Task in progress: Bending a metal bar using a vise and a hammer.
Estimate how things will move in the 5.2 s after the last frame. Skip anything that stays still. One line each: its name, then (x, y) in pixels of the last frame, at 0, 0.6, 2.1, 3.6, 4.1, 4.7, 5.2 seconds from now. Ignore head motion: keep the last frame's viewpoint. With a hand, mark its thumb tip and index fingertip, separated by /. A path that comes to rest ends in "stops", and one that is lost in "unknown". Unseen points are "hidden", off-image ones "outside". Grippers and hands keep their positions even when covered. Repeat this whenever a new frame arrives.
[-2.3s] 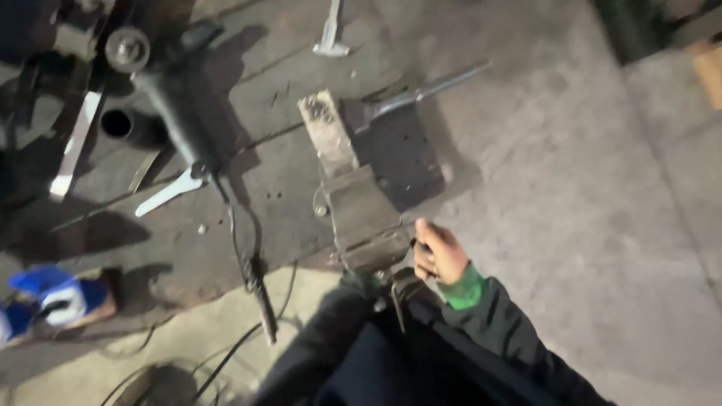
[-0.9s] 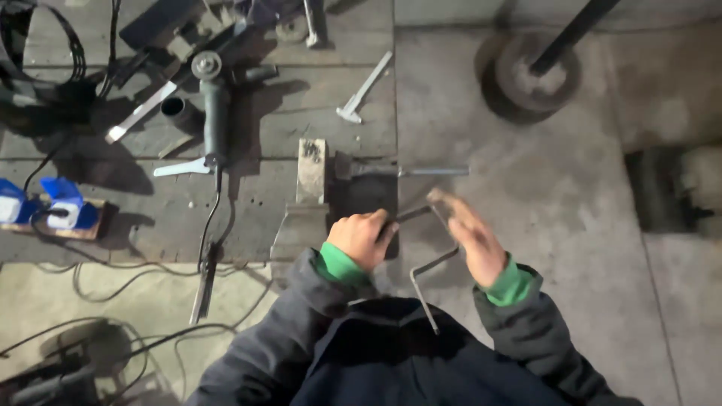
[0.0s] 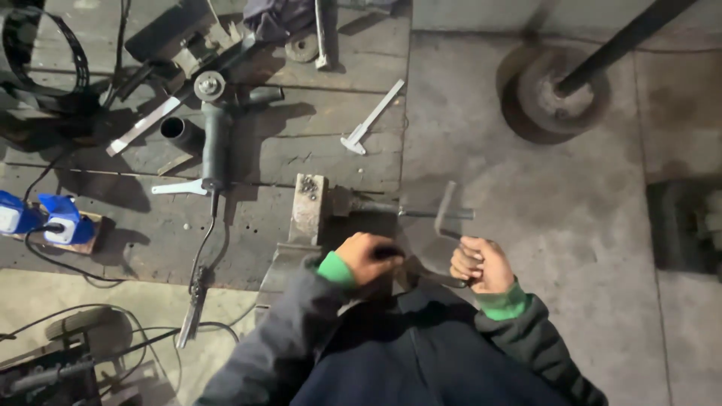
bent flat metal bar: (458, 241) (463, 219) (472, 219) (316, 287) (316, 295) (328, 288) (335, 279)
left hand: (400, 267)/(398, 255) (441, 285)/(434, 268) (474, 300)/(460, 284) (305, 370)/(300, 356) (315, 384)/(310, 369) (318, 372)/(313, 358) (301, 352)/(297, 347)
right hand: (469, 240)/(483, 260) (473, 201)/(487, 217) (480, 198)/(486, 222) (325, 273)/(333, 292) (328, 274)/(336, 294) (346, 266)/(350, 281) (341, 258)/(354, 275)

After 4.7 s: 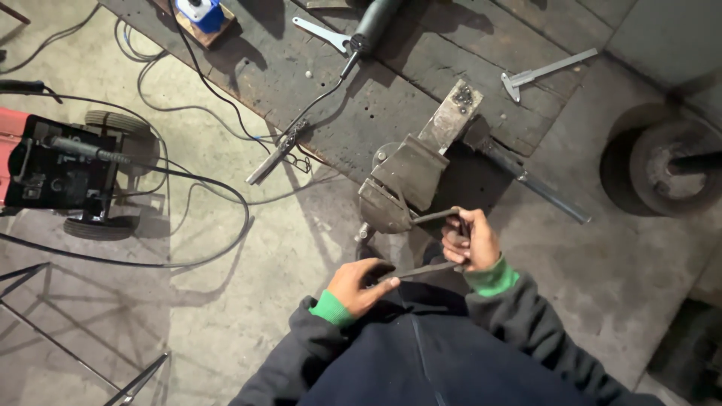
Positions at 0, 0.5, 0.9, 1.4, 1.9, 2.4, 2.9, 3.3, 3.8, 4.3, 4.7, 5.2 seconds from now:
bent flat metal bar: (442, 217) (447, 214) (462, 224) (518, 254) (483, 240) (467, 228) (457, 220) (449, 218) (433, 220) (420, 215) (417, 215) (417, 210)
vise handle rod: (363, 238) (363, 238) (352, 238) (354, 237) (370, 246) (370, 246) (370, 246) (370, 246) (370, 246) (384, 258) (388, 262) (389, 256)
left hand: (394, 281)/(388, 267) (360, 256)/(354, 248) (360, 251)/(352, 230) (372, 247)/(359, 228) (433, 290)/(442, 282) (490, 298)/(479, 281) (486, 280)/(471, 279) (473, 268)/(453, 265) (423, 255)/(404, 256) (417, 257)/(405, 262) (420, 257)/(407, 259) (419, 251)/(399, 249)
right hand: (465, 210)/(460, 225) (468, 200)/(468, 222) (489, 214)/(488, 233) (535, 251)/(541, 262) (492, 223)/(505, 238) (475, 201)/(486, 221) (464, 197)/(478, 214) (459, 197)/(468, 212) (448, 209)/(445, 194) (431, 219)/(416, 213) (426, 221)/(406, 227) (426, 222)/(408, 219)

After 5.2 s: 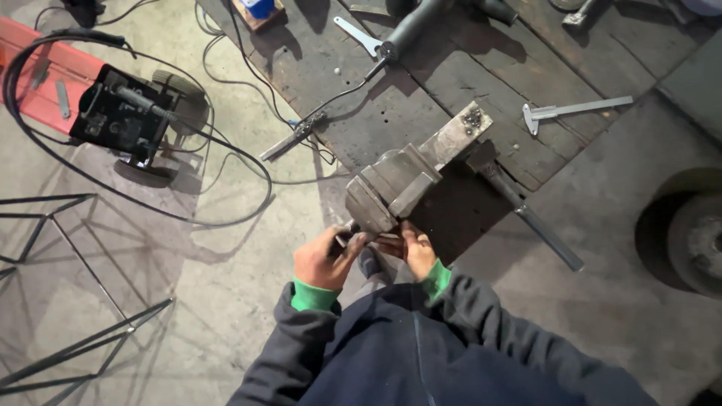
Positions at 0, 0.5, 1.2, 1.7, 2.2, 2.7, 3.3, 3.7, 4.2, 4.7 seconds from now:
steel-handled sledge hammer: (518, 206) (518, 206) (518, 206) (518, 206) (518, 206) (518, 206) (498, 192) (536, 168) (488, 132) (445, 136)
vise handle rod: (342, 239) (346, 242) (343, 234) (329, 207) (329, 210) (336, 213) (331, 216) (348, 210) stops
left hand: (362, 236)/(347, 232) (305, 228)/(327, 239) (322, 200)/(331, 220) (285, 173)/(308, 181) (300, 189)/(322, 199) (319, 181)/(333, 201) (324, 156)/(327, 190) (423, 97)/(419, 78) (564, 56)/(553, 73) (524, 67)/(508, 59)
right hand: (402, 224)/(389, 219) (389, 226)/(391, 211) (391, 222)/(397, 207) (392, 224)/(398, 208) (393, 228)/(395, 215) (432, 205)/(429, 201) (510, 218)/(528, 210) (517, 221)/(523, 229) (499, 118)/(495, 137) (460, 121)/(454, 142)

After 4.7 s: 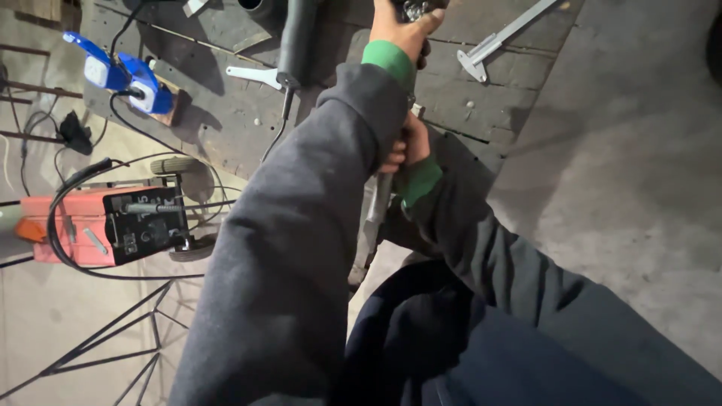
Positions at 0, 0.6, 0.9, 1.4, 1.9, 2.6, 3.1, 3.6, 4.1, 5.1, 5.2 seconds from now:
steel-handled sledge hammer: (393, 141) (398, 127) (410, 121) (414, 126) (419, 133) (417, 152) (425, 167) (423, 203) (411, 252) (345, 328) (349, 303)
left hand: (439, 7)/(415, 1) (452, 7)/outside (468, 28)/(443, 13) (465, 51)/(455, 59) (487, 35)/(475, 48) (481, 57)/(471, 71) (494, 68)/(482, 75) (479, 131)/(475, 124) (458, 238)/(453, 228) (383, 362)/(363, 348) (390, 334)/(371, 330)
right hand: (402, 108)/(407, 137) (408, 108)/(408, 138) (401, 135)/(400, 165) (402, 140)/(383, 161) (410, 158)/(404, 161) (393, 177)/(382, 152) (389, 172)/(378, 151) (402, 157)/(401, 152) (407, 162)/(395, 166) (412, 164)/(398, 164) (413, 165)/(399, 167)

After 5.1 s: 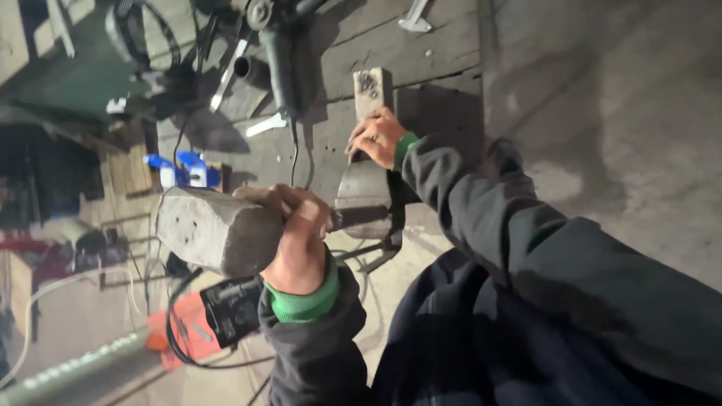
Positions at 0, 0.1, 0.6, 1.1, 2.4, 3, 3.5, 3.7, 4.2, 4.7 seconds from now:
bent flat metal bar: (394, 239) (394, 239) (394, 239) (394, 239) (402, 245) (366, 236) (362, 246) (354, 240) (366, 228) (355, 231)
steel-handled sledge hammer: (296, 220) (295, 204) (298, 200) (246, 192) (322, 145) stops
vise handle rod: (360, 251) (360, 251) (360, 251) (360, 251) (360, 251) (360, 251) (350, 244) (370, 233) (376, 242) (337, 255)
left hand: (307, 205)/(284, 194) (306, 186)/(290, 185) (307, 177)/(268, 155) (257, 161)/(203, 135) (320, 101)/(320, 108) (269, 227)/(255, 215) (288, 228)/(287, 227) (333, 222)/(333, 223) (358, 242)/(360, 231) (299, 218)/(294, 207)
right hand: (358, 144)/(352, 152) (358, 144)/(352, 153) (411, 226)/(407, 218) (333, 215)/(311, 185) (408, 232)/(405, 223) (361, 274)/(353, 263) (345, 275)/(359, 271) (339, 275)/(352, 270) (338, 272)/(349, 257) (327, 272)/(352, 262)

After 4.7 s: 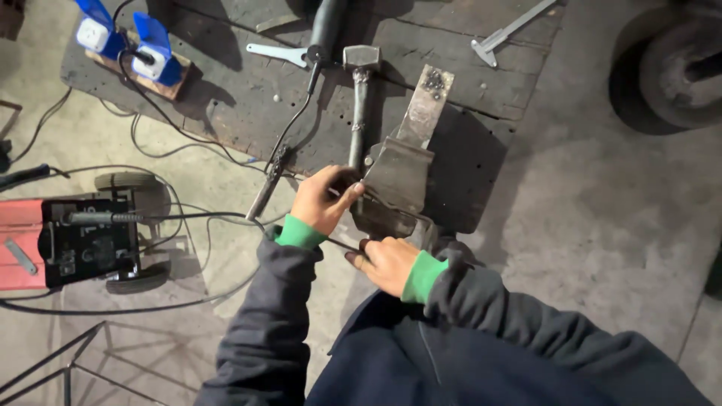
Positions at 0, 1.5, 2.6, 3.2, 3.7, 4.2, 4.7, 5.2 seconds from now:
bent flat metal bar: (420, 229) (485, 223) (419, 237) (417, 233) (417, 237) (596, 219) (429, 236) (419, 237)
vise handle rod: (364, 245) (377, 249) (377, 255) (378, 242) (378, 242) (394, 258) (398, 260) (385, 247)
left hand: (358, 187)/(353, 172) (401, 262)/(403, 253) (387, 268)/(394, 262) (363, 170)/(356, 170) (308, 184)/(319, 183) (393, 281)/(406, 254) (403, 300)/(412, 271) (335, 264)/(347, 255)
right hand: (350, 259)/(374, 259) (513, 213)/(486, 223) (435, 216)/(419, 238) (431, 216)/(414, 227) (428, 212)/(417, 228) (645, 190)/(595, 212) (446, 210)/(431, 235) (435, 213)/(413, 228)

